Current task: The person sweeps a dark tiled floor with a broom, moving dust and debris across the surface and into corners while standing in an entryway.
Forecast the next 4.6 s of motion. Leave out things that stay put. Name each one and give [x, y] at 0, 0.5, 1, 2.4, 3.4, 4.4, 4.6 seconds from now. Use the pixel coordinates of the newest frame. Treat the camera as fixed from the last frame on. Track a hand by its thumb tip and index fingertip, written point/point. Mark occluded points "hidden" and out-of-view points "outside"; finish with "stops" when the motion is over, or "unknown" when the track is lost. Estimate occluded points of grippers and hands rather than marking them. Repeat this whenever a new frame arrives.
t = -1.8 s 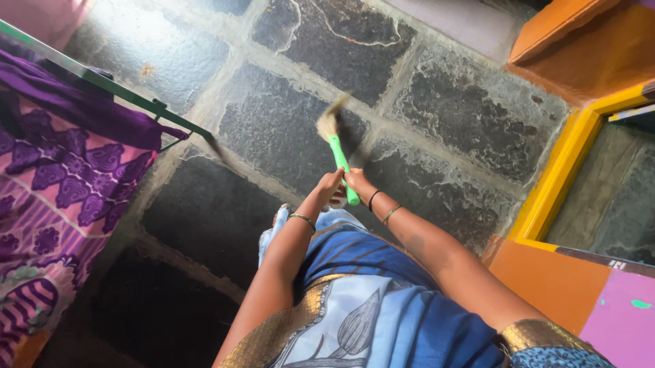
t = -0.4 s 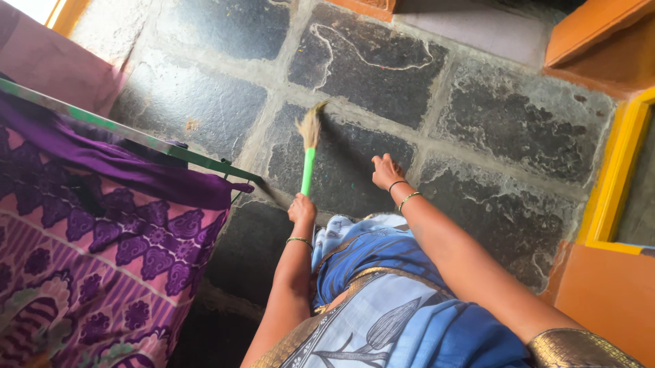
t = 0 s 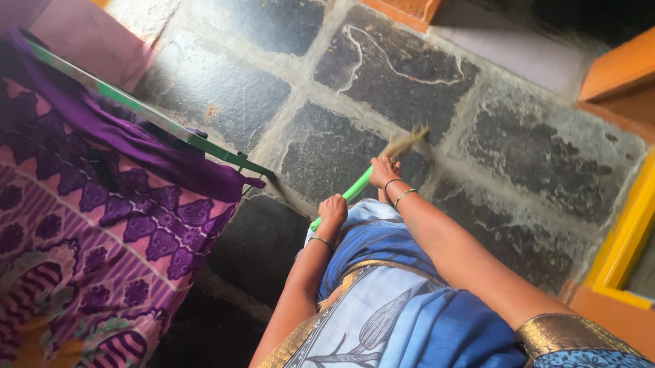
grass broom with green handle: [368, 175] [318, 147] [369, 119] [346, 104] [306, 84] [290, 64] [263, 72]
left hand: [338, 203]/[339, 203] [315, 188]/[312, 192] [358, 158]/[347, 161] [330, 135]/[331, 138] [294, 118]/[294, 121] [280, 99]/[280, 102] [262, 101]/[262, 106]
right hand: [371, 173]/[372, 163] [386, 142]/[381, 133] [379, 121]/[373, 113] [390, 86]/[385, 78] [356, 73]/[352, 66] [329, 57]/[324, 49] [325, 37]/[319, 30]

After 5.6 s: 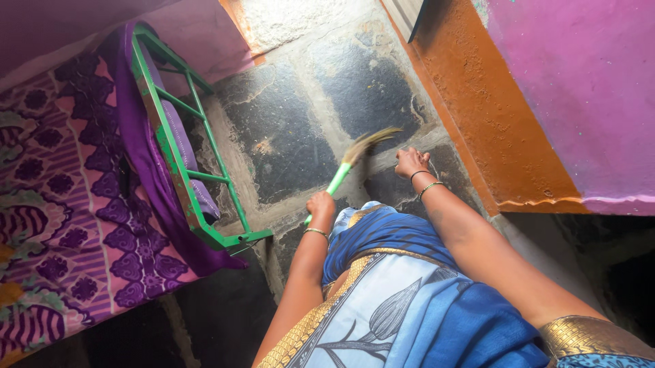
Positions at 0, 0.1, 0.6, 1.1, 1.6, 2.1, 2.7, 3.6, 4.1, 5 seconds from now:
grass broom with green handle: [344, 170] [335, 166] [346, 132] [370, 144] [320, 102] [353, 89] [301, 75] [299, 47] outside [321, 1]
left hand: [326, 196]/[325, 196] [320, 196]/[318, 197] [333, 178]/[324, 179] [346, 172]/[345, 174] [312, 145]/[306, 149] [354, 120]/[351, 124] [315, 109]/[315, 112] [325, 72]/[326, 76] [359, 38]/[358, 39] [346, 32]/[345, 35]
right hand: [401, 166]/[397, 157] [403, 166]/[398, 156] [403, 162]/[399, 150] [411, 162]/[407, 153] [400, 141]/[398, 132] [387, 119]/[384, 111] [355, 98]/[353, 89] [376, 46]/[372, 40] [385, 34]/[378, 30] [395, 23]/[388, 19]

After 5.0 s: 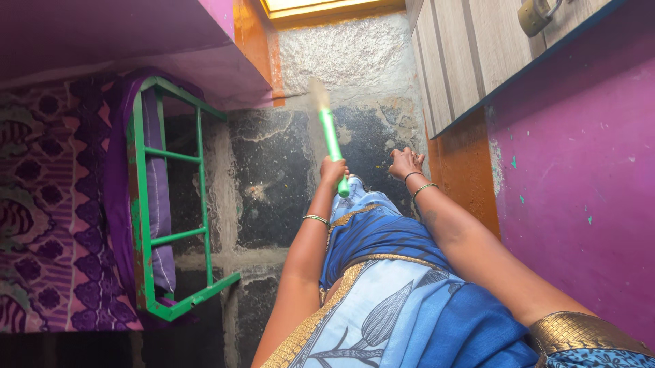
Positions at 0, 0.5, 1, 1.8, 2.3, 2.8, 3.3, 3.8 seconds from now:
grass broom with green handle: [326, 123] [364, 106] [311, 69] [340, 76] [302, 50] [361, 44] [323, 37] outside
left hand: [342, 162]/[341, 162] [366, 142]/[366, 145] [324, 111]/[320, 111] [340, 110]/[339, 115] [313, 92]/[313, 95] [353, 79]/[353, 84] [330, 73]/[328, 75] [377, 35]/[378, 38]
right hand: [396, 167]/[392, 156] [405, 139]/[403, 130] [382, 118]/[381, 109] [390, 97]/[389, 88] [364, 85]/[363, 75] [364, 70]/[373, 66] [370, 56]/[377, 50] outside/[361, 22]

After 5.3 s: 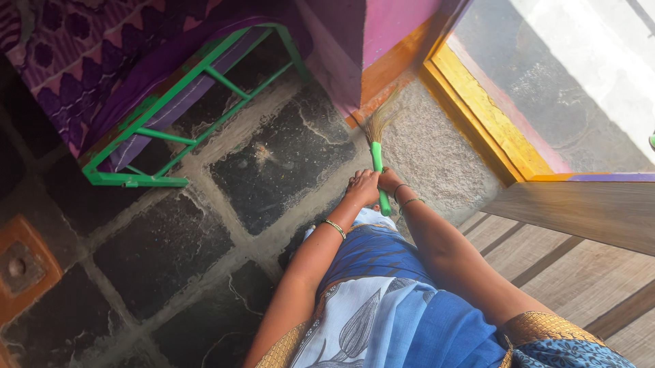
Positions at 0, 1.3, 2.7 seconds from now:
grass broom with green handle: [376, 149] [332, 213] [393, 226]
left hand: [373, 188]/[377, 172] [326, 263]/[325, 242] [382, 249]/[395, 234]
right hand: [366, 173]/[373, 171] [329, 248]/[335, 237] [380, 235]/[382, 239]

